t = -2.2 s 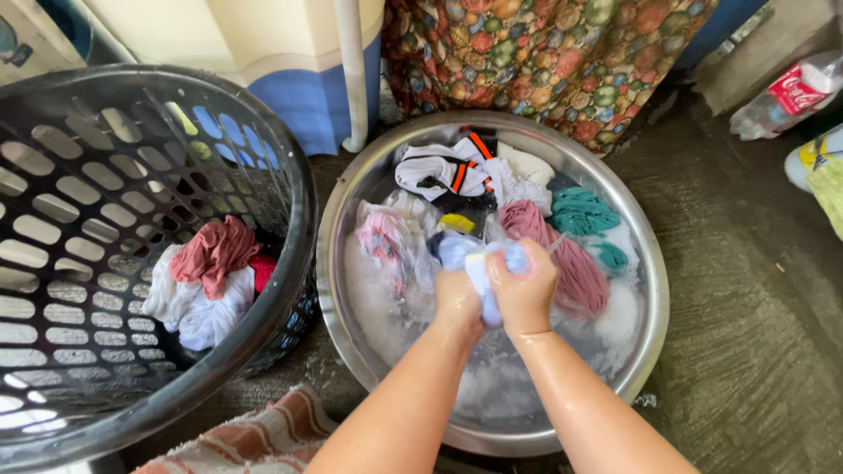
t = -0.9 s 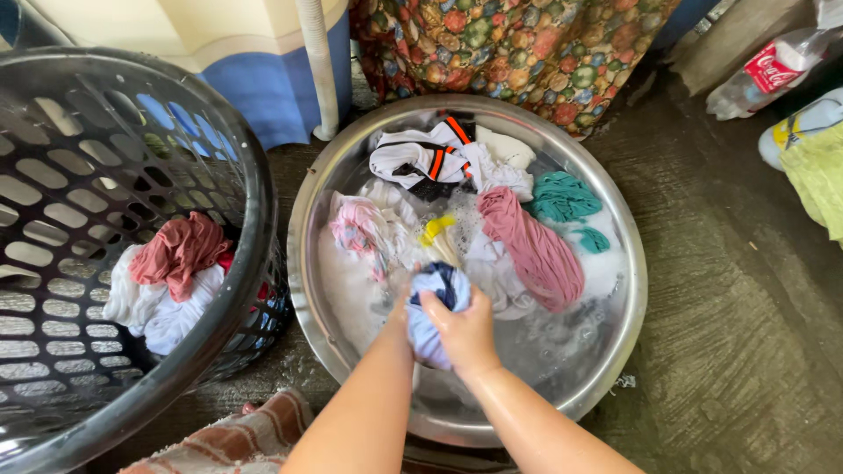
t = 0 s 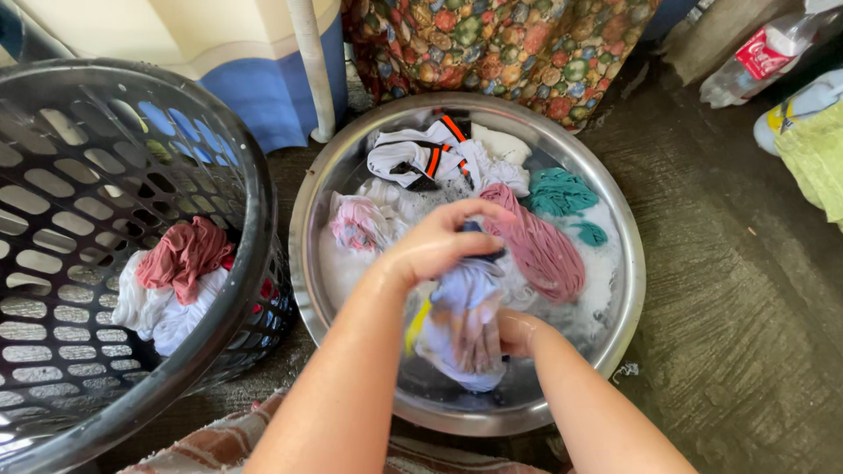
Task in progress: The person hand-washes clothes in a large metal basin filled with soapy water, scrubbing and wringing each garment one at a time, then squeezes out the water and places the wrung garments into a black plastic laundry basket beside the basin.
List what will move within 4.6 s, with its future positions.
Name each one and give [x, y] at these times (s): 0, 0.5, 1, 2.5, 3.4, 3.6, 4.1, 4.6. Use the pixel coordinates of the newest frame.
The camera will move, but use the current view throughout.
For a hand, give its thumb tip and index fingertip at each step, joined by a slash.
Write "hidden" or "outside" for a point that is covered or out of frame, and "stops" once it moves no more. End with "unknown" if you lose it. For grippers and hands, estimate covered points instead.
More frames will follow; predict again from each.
pale blue patterned garment with navy and yellow trim: [464, 316] [450, 345] [419, 303] [450, 329] [477, 264] [487, 256] [468, 261] [463, 271]
left hand: [495, 248]/[509, 226] [438, 329]/[418, 304] [415, 273]/[441, 279] [416, 279]/[405, 281] [456, 225]/[463, 240] [414, 235]/[401, 189] [443, 279]/[453, 254] [419, 317]/[411, 303]
right hand: [470, 316]/[458, 319] [464, 333]/[474, 322] [402, 296]/[416, 294] [483, 308]/[492, 304] [486, 222]/[504, 219] [534, 248]/[558, 219] [487, 329]/[486, 311] [511, 337]/[534, 338]

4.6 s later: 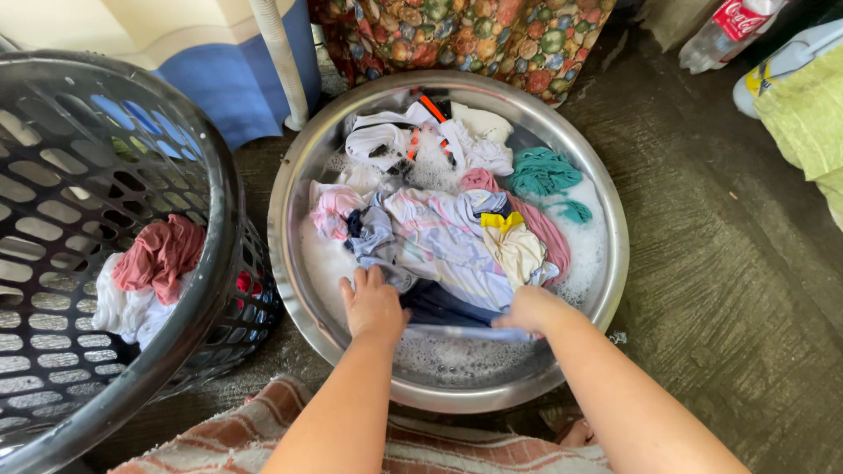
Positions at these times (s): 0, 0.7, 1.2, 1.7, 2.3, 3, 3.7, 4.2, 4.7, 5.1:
pale blue patterned garment with navy and yellow trim: [445, 263] [438, 263] [460, 269] [557, 222] [448, 307] [436, 330] [483, 348] [604, 256] [457, 345] [454, 282]
left hand: [403, 313]/[395, 300] [407, 352]/[415, 324] [423, 230]/[438, 221] [420, 115]/[432, 90] [421, 357]/[423, 310] [395, 346]/[403, 338] [467, 312]/[429, 225] unknown
right hand: [498, 326]/[521, 325] [477, 343]/[480, 326] [507, 250]/[489, 256] unknown

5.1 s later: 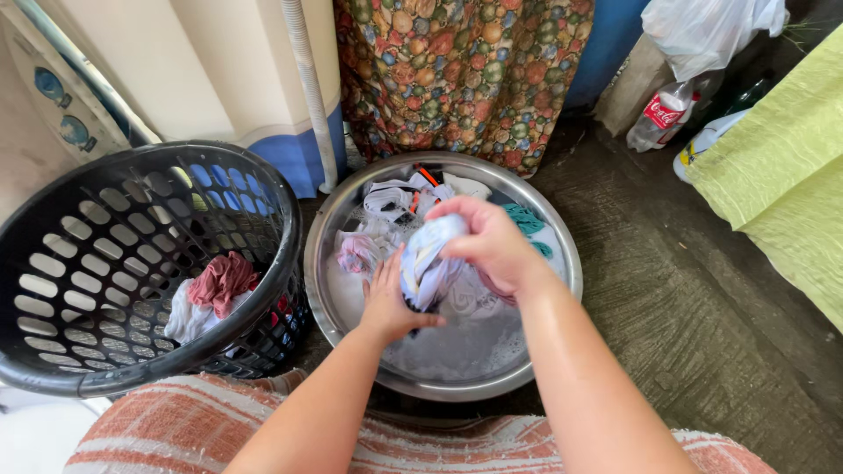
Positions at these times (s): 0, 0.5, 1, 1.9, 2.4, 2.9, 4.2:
pale blue patterned garment with navy and yellow trim: [432, 263] [464, 227] [455, 256] [439, 232] [416, 207] [436, 225] [444, 239]
left hand: [436, 319]/[401, 247] [438, 202]/[457, 196] [409, 261]/[454, 264] [451, 205]/[457, 208] [404, 142]/[419, 135] [418, 120]/[419, 152] [453, 238]/[469, 222]
right hand: [450, 253]/[436, 222] [512, 243]/[467, 226] [482, 221]/[478, 200] [461, 204]/[424, 221] [400, 244]/[425, 193] [433, 258]/[406, 224] [426, 226]/[418, 235]

